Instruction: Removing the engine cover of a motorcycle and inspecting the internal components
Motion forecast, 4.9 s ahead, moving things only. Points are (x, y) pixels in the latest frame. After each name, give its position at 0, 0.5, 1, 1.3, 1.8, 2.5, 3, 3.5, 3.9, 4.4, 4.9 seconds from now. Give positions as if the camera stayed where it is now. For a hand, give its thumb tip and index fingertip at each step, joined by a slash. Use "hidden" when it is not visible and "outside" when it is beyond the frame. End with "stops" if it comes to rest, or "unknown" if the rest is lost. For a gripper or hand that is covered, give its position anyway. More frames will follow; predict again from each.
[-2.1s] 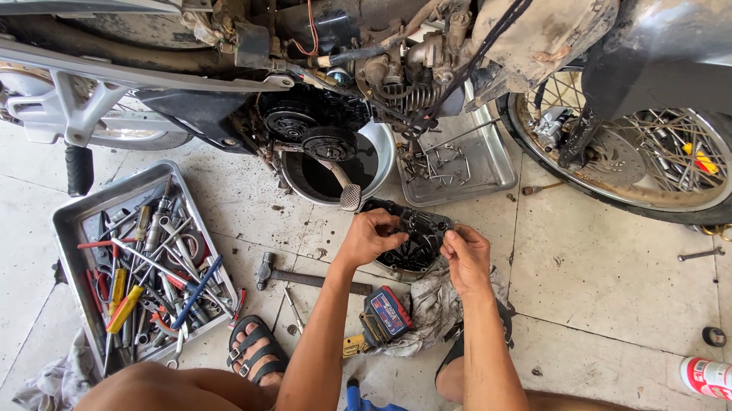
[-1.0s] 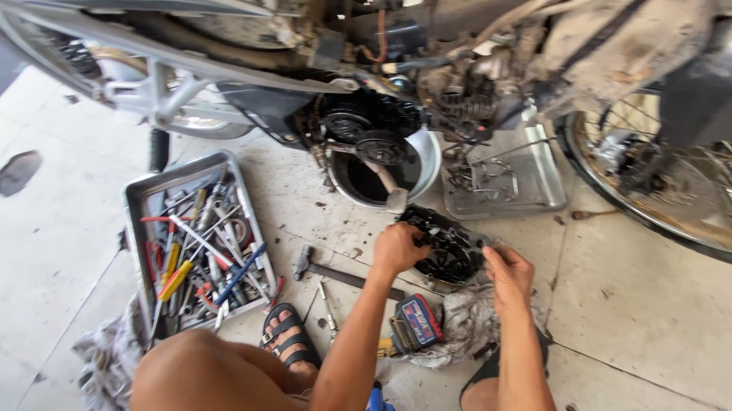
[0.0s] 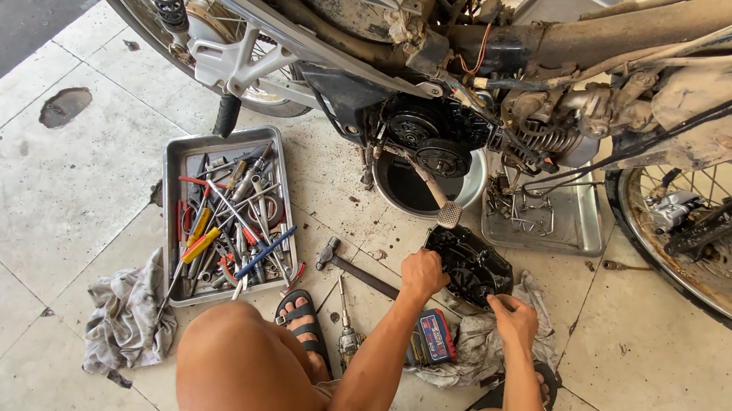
dirty white rag: (480, 345) (480, 345) (480, 345) (480, 345) (480, 345) (480, 345) (492, 371) (474, 378) (476, 374) (465, 373) (513, 377)
left hand: (440, 277)/(431, 273) (440, 276)/(432, 272) (443, 275)/(434, 273) (452, 273)/(441, 270) (444, 259)/(442, 260) (418, 290)/(419, 289) (447, 329)/(451, 324) outside/(521, 395) (496, 398)/(503, 379) (488, 396)/(487, 396) (491, 394)/(488, 385)
right hand: (491, 297)/(496, 300) (490, 298)/(496, 299) (486, 299)/(491, 303) (491, 299)/(497, 300) (519, 355)/(535, 351) (476, 389)/(487, 386) (572, 398)/(569, 393) (552, 368)/(559, 356) (562, 367)/(556, 378) (532, 363)/(531, 373) (587, 376)/(588, 383)

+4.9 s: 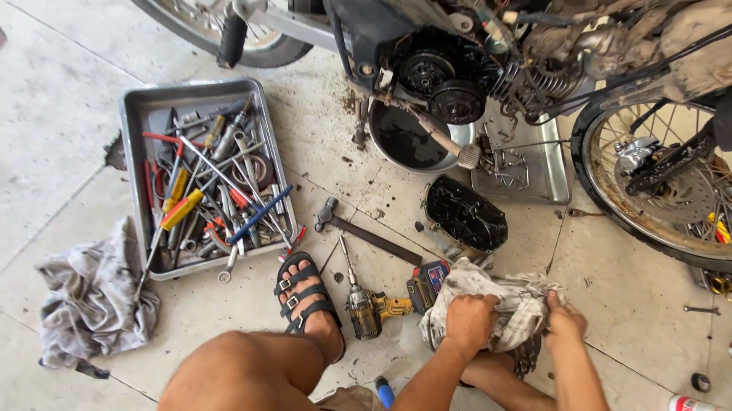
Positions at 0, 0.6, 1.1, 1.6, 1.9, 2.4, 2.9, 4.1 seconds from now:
dirty white rag: (498, 304) (465, 300) stops
left hand: (492, 314)/(489, 307) (492, 269)/(471, 259) (450, 219)/(436, 195) (377, 126)/(368, 108) (349, 165)/(343, 153) (284, 241)/(284, 231) (345, 196)/(350, 188) (363, 234)/(363, 219)
right hand: (553, 294)/(552, 301) (604, 294)/(618, 293) (629, 266)/(617, 242) (520, 218)/(518, 202) (493, 146)/(484, 122) (461, 131)/(469, 78) (464, 120)/(446, 68) (478, 126)/(478, 73)

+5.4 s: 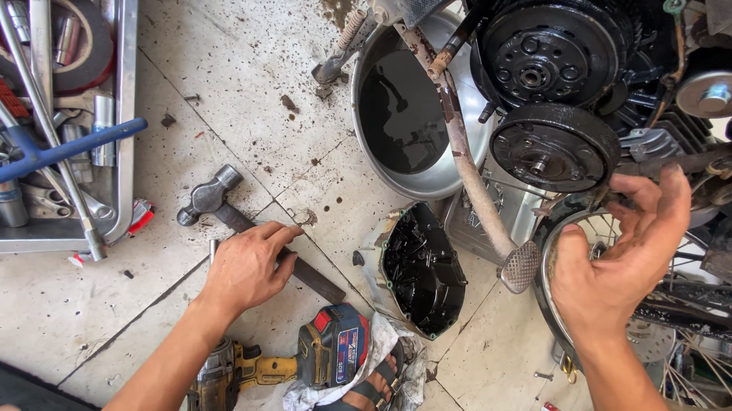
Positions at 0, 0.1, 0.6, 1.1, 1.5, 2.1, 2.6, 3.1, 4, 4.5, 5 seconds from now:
left hand: (288, 254)/(295, 229) (288, 254)/(294, 229) (288, 252)/(296, 227) (288, 252)/(295, 228) (288, 255)/(296, 229) (290, 252)/(296, 228) (290, 251)/(296, 226) (288, 250)/(293, 225) (349, 238)/(355, 212) (529, 304)/(564, 278) (475, 285)/(525, 274)
right hand: (578, 233)/(670, 169) (581, 232)/(670, 166) (584, 232)/(674, 165) (578, 229)/(669, 171) (580, 231)/(667, 169) (569, 225)/(675, 165) (578, 225)/(693, 163) (580, 229)/(682, 164) (567, 235)/(677, 183) (564, 252)/(678, 196) (579, 247)/(692, 182)

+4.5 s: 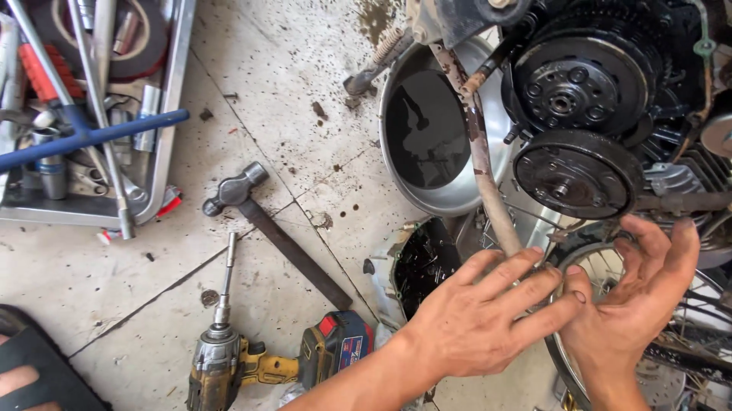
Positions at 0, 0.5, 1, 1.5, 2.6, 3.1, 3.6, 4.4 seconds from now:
small round bearing: (562, 103) (562, 103) (562, 103) (562, 103) (562, 103) (562, 103) (562, 103) (507, 123)
left hand: (540, 317)/(574, 293) (486, 299)/(535, 290) (471, 301)/(512, 278) (511, 324)/(561, 311) unknown
right hand: (573, 273)/(681, 224) (588, 268)/(694, 212) (603, 264)/(715, 207) (633, 288)/outside unknown

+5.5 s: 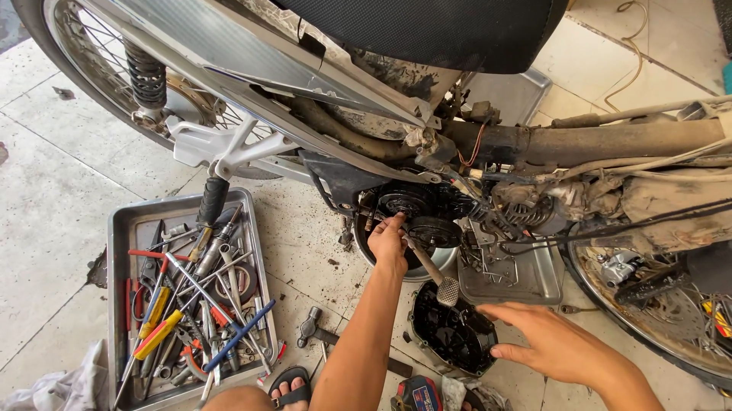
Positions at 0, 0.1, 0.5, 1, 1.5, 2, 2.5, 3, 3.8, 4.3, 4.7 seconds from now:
left hand: (397, 213)/(394, 222) (395, 213)/(395, 221) (398, 210)/(396, 218) (395, 210)/(392, 219) (394, 211)/(391, 220) (395, 209)/(393, 220) (392, 225)/(385, 234) (400, 213)/(395, 221) (403, 209)/(392, 223) (410, 213)/(397, 217) (410, 211)/(398, 217)

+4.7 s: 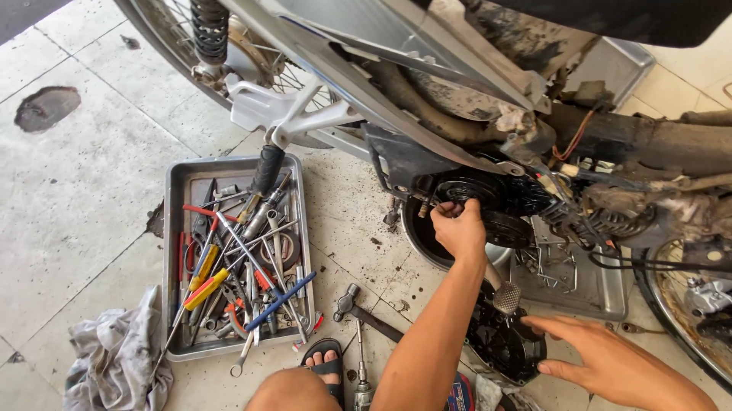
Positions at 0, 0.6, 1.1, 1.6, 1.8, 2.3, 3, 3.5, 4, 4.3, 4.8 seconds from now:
small round bearing: (460, 204) (461, 210) (466, 210) (465, 211) (466, 211) (465, 212) (465, 213) (434, 243) (438, 249) (443, 254) (506, 277)
left hand: (468, 202)/(453, 206) (464, 209)/(451, 213) (474, 207)/(461, 209) (477, 205)/(458, 205) (478, 205)/(461, 205) (477, 206)/(462, 207) (476, 207)/(461, 207) (445, 241)/(433, 229) (436, 253)/(436, 244) (434, 255)/(442, 254) (491, 273)/(516, 270)
right hand: (544, 369)/(529, 324) (547, 366)/(526, 321) (543, 365)/(520, 318) (540, 367)/(524, 322) (542, 365)/(523, 321) (542, 366)/(523, 322) (542, 365)/(522, 322) (546, 360)/(526, 315) (556, 371)/(536, 322) (553, 363)/(534, 316) (527, 301)/(551, 243)

